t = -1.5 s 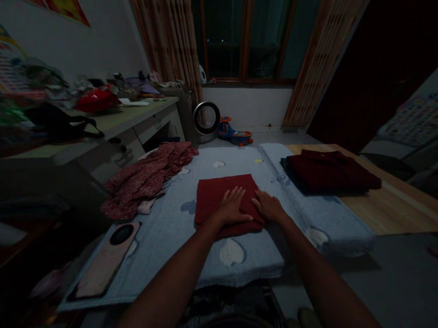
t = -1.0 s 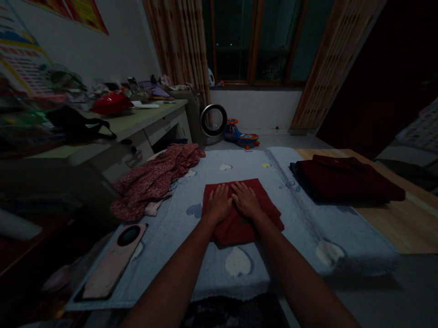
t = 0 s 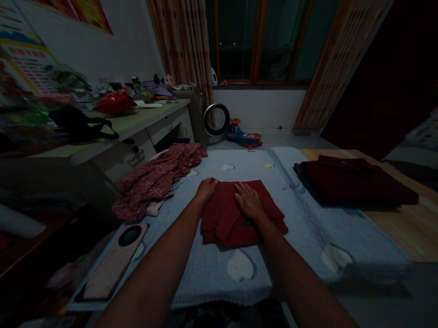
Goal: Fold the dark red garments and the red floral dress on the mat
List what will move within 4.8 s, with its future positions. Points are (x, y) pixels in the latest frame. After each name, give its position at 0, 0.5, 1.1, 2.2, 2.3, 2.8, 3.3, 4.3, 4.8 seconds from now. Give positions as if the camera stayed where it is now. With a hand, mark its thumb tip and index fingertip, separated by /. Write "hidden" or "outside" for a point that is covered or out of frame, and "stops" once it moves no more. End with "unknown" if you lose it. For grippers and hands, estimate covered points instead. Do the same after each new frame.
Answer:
left hand: (218, 181)/(219, 185) (209, 183)/(210, 185) (214, 183)/(212, 186) (242, 198)/(238, 185) (242, 198)/(237, 185) unknown
right hand: (236, 194)/(235, 185) (236, 196)/(235, 186) (235, 196)/(235, 185) (243, 188)/(246, 186) (246, 188)/(249, 185) (254, 186)/(257, 179) (245, 191)/(246, 184) stops

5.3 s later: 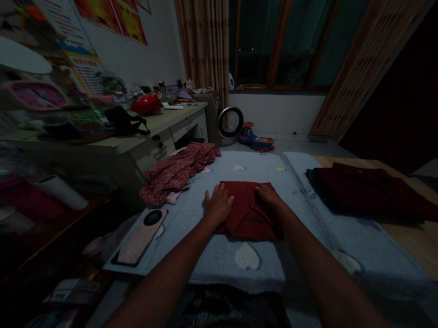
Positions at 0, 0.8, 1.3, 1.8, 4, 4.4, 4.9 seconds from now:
left hand: (233, 197)/(230, 190) (245, 195)/(245, 190) (247, 185)/(243, 186) (250, 186)/(250, 182) (227, 183)/(228, 177) (227, 215)/(228, 204) (235, 197)/(234, 194)
right hand: (256, 187)/(253, 186) (275, 199)/(280, 195) (277, 215)/(284, 217) (279, 219)/(280, 218) (276, 204)/(280, 202) (280, 186)/(283, 185) (278, 193)/(280, 191)

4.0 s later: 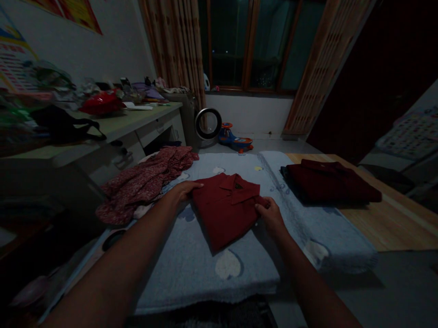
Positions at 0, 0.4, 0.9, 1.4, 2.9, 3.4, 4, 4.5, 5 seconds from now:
dark red polo shirt: (226, 208) (236, 212) (236, 215) stops
left hand: (205, 189)/(206, 182) (204, 224)/(206, 211) (214, 202)/(213, 199) (207, 197)/(199, 185) (245, 188)/(250, 182) (247, 188)/(249, 186) (247, 188)/(248, 188) (246, 189)/(248, 188) (236, 183)/(240, 175)
right hand: (255, 204)/(259, 202) (258, 185)/(261, 184) (257, 193)/(258, 190) (255, 191)/(256, 186) (254, 188)/(254, 191) (256, 189)/(256, 191) (251, 189)/(253, 191) (258, 190)/(256, 190) (262, 189)/(256, 188)

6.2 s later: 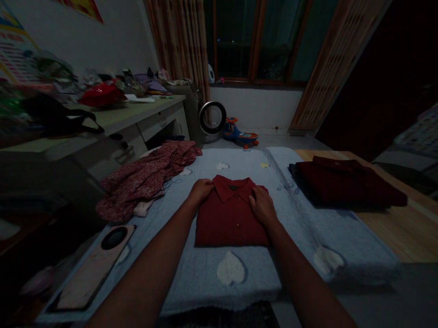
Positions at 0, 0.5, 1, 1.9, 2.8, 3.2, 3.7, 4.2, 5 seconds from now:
left hand: (214, 187)/(216, 190) (215, 186)/(217, 187) (211, 184)/(212, 180) (255, 207)/(254, 194) (251, 206)/(252, 194) (249, 206)/(252, 192) (217, 193)/(219, 185) (213, 187)/(212, 187) (213, 192)/(215, 189)
right hand: (250, 196)/(251, 188) (258, 188)/(256, 183) (262, 188)/(260, 182) (265, 187)/(266, 187) (255, 203)/(254, 193) (256, 201)/(259, 190) (245, 202)/(246, 192) stops

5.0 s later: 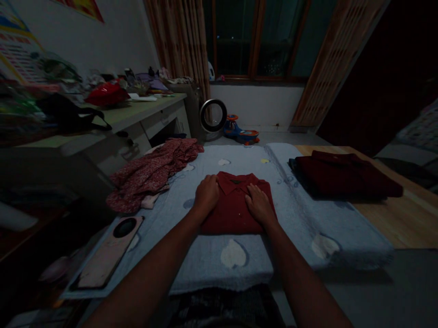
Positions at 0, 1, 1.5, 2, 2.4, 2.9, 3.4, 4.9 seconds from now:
left hand: (215, 185)/(217, 183) (219, 192)/(217, 186) (226, 193)/(226, 186) (241, 204)/(235, 191) stops
right hand: (246, 196)/(247, 187) (246, 196)/(247, 186) (246, 196)/(247, 186) (250, 196)/(249, 189) (245, 226)/(242, 219) (245, 227)/(242, 226) (264, 208)/(264, 211) (247, 213)/(249, 197)

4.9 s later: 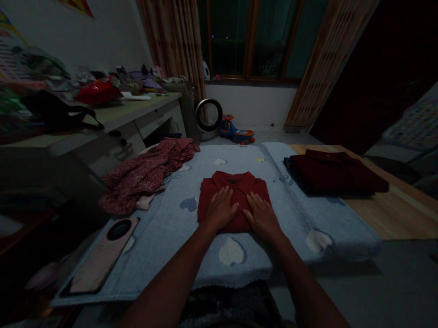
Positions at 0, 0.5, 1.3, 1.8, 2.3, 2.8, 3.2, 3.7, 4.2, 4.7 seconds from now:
left hand: (237, 203)/(232, 190) (237, 203)/(232, 191) (220, 176)/(221, 176) (219, 173)/(220, 173) (219, 176)/(214, 177) (230, 187)/(226, 178) (227, 186)/(224, 177) (207, 184)/(207, 183) (207, 183)/(208, 181) (227, 202)/(221, 190)
right hand: (244, 211)/(246, 196) (249, 193)/(247, 185) (248, 173)/(246, 170) (248, 175)/(247, 176) (248, 175)/(251, 174) (239, 186)/(238, 180) (239, 186)/(246, 174) (239, 197)/(241, 190) (239, 197)/(241, 189) (245, 202)/(249, 192)

